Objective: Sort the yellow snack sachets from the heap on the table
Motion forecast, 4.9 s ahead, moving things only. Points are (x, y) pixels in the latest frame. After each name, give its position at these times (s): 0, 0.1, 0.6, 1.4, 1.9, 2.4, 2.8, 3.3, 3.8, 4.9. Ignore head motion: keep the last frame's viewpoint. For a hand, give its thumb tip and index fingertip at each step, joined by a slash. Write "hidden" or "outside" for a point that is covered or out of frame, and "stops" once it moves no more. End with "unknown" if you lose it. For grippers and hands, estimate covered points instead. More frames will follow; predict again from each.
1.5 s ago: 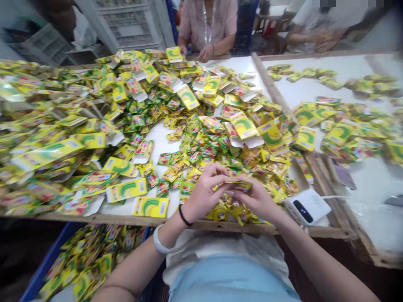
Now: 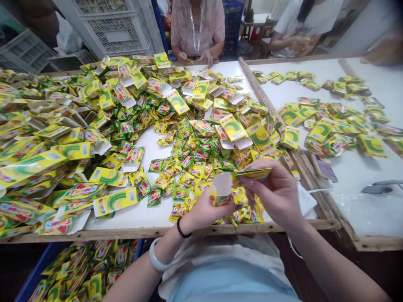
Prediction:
small yellow carton: (220, 191) (219, 193) (228, 208) hidden hidden hidden hidden hidden hidden hidden
small yellow carton: (234, 128) (234, 128) (234, 128) (234, 128) (234, 128) (234, 128) (234, 128) (234, 128) (234, 128) (235, 190)
stack of yellow and green sachets: (253, 174) (233, 182) (237, 206) hidden hidden hidden hidden hidden hidden hidden
stack of yellow and green sachets: hidden hidden hidden hidden (245, 183) (264, 179) (291, 181) (255, 172) (265, 177) (250, 172)
left hand: (239, 207)/(233, 200) (238, 211)/(235, 200) (237, 227)/(241, 197) (238, 183)/(239, 166) (242, 182)/(240, 185) (252, 178)/(251, 178) (255, 173)/(251, 175) (256, 180)/(251, 173) (240, 151)/(237, 136) (254, 210)/(242, 202)
right hand: (249, 183)/(253, 174) (237, 188)/(236, 184) (246, 213)/(239, 213) (253, 175)/(246, 168) (245, 188)/(241, 185) (269, 189)/(268, 191) (295, 185)/(292, 184) (261, 180)/(263, 179) (258, 182)/(255, 180) (254, 179)/(252, 175)

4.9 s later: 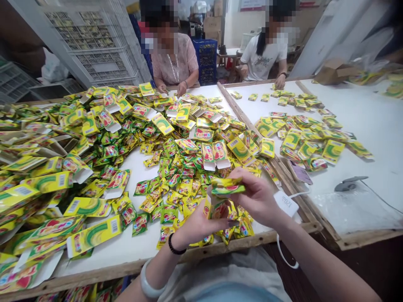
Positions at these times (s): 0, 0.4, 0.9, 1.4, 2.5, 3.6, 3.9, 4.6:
small yellow carton: (218, 206) (215, 221) (223, 226) hidden hidden hidden hidden hidden
small yellow carton: (221, 154) (221, 154) (221, 154) (221, 154) (221, 154) (213, 177) (206, 180) (201, 204)
stack of yellow and green sachets: (227, 186) (230, 213) (228, 215) hidden hidden hidden hidden hidden
stack of yellow and green sachets: hidden hidden hidden hidden (221, 187) (226, 194) (221, 193) (244, 188)
left hand: (236, 224)/(226, 216) (230, 239)/(231, 221) (238, 249)/(231, 245) (214, 195)/(217, 184) (212, 198)/(219, 196) (199, 185)/(206, 172) (195, 194)/(202, 185) (218, 209)/(216, 203)
right hand: (231, 193)/(229, 189) (236, 222)/(224, 213) (235, 218)/(231, 215) (280, 172)/(285, 155) (220, 192)/(227, 182) (230, 195)/(223, 190) (223, 201)/(220, 194) (244, 196)/(245, 185)

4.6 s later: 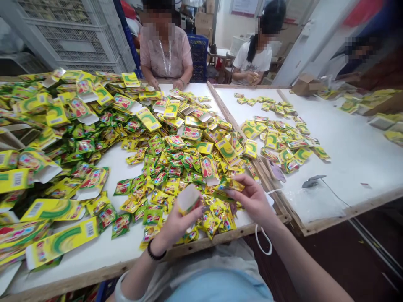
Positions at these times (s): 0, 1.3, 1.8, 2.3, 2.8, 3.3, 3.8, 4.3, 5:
small yellow carton: (210, 170) (210, 170) (210, 170) (210, 170) (210, 170) (210, 170) (215, 169) (207, 175) (193, 198)
stack of yellow and green sachets: hidden hidden hidden (219, 183) (221, 180) (203, 185) (230, 188) (230, 186) (205, 176)
left hand: (205, 207)/(203, 201) (196, 189)/(191, 178) (199, 193)/(192, 185) (194, 180)/(198, 178) (199, 187)/(202, 178) (195, 189)/(197, 177) (210, 179)/(222, 170) (206, 182)/(208, 174) (210, 203)/(207, 197)
right hand: (229, 193)/(230, 183) (261, 179)/(259, 172) (245, 185)/(246, 186) (221, 187)/(220, 189) (225, 181)/(220, 182) (206, 188)/(210, 187) (228, 198)/(227, 200) (231, 195)/(233, 198) (209, 183)/(205, 177)

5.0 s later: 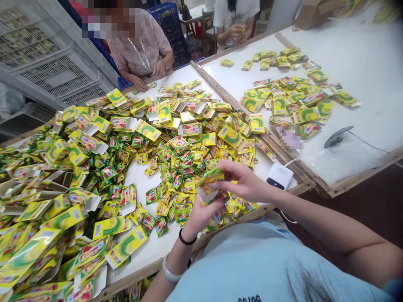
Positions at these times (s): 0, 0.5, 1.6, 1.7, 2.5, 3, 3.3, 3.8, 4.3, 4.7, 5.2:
small yellow carton: (208, 196) (219, 208) hidden hidden hidden hidden hidden hidden hidden hidden hidden
small yellow carton: (179, 144) (179, 144) (179, 144) (179, 144) (179, 144) (177, 141) (162, 143) (203, 176) (219, 205) (229, 190) hidden
stack of yellow and green sachets: (212, 178) (225, 201) hidden hidden hidden hidden hidden hidden hidden hidden hidden
stack of yellow and green sachets: hidden hidden hidden hidden (215, 170) (225, 174) (242, 166) (207, 162) (221, 194) hidden hidden
left hand: (225, 198)/(222, 192) (231, 219)/(220, 183) (205, 178)/(207, 174) (199, 175)/(203, 174) (212, 177)/(216, 174) (185, 136)/(168, 133) (173, 148)/(167, 143) (219, 187)/(213, 184) (231, 219)/(230, 209) (234, 204)/(228, 175) (220, 184)/(222, 173)
right hand: (218, 184)/(213, 179) (232, 201)/(227, 203) (235, 193)/(231, 184) (237, 185)/(236, 183) (219, 175)/(218, 166) (236, 181)/(229, 178) (238, 171)/(238, 170) (209, 167)/(205, 164) (230, 198)/(229, 202) (246, 183)/(240, 183) (286, 157)/(289, 148)

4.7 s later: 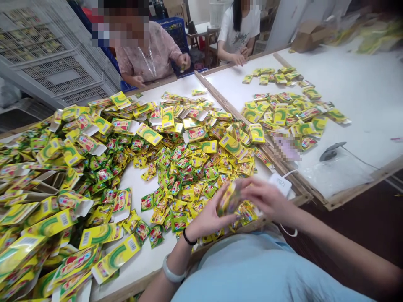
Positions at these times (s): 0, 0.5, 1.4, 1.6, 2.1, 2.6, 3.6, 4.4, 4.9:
pink smartphone: (286, 148) (293, 148) (290, 146) (293, 145) (289, 146) (293, 152) (308, 165) stops
left hand: (236, 214)/(230, 183) (220, 192)/(222, 181) stops
right hand: (248, 193)/(242, 193) (285, 168)/(289, 160) (292, 162)/(297, 155) (273, 172)/(272, 170) (284, 153)/(309, 142) (288, 160)/(318, 148) (301, 182)/(323, 169) (298, 181)/(319, 169) (299, 181)/(317, 169)

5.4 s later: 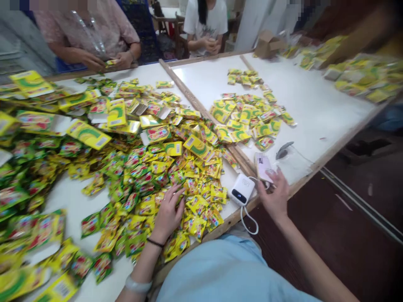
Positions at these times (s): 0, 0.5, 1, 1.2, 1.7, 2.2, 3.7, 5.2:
stack of yellow and green sachets: hidden hidden (189, 190) (188, 186) (177, 197) (180, 186) (177, 193) (181, 195)
left hand: (182, 202)/(185, 192) (162, 213)/(165, 204) (176, 205)/(172, 200) (164, 205)/(162, 208) (169, 201)/(169, 202) (178, 193)/(177, 190) (175, 195)/(175, 196) (184, 196)/(181, 193)
right hand: (258, 183)/(275, 170) (198, 198)/(197, 187) (190, 194)/(191, 185) (191, 190)/(192, 188) (187, 191)/(188, 194) (186, 186)/(182, 180) (183, 196)/(176, 187) (262, 184)/(269, 178)

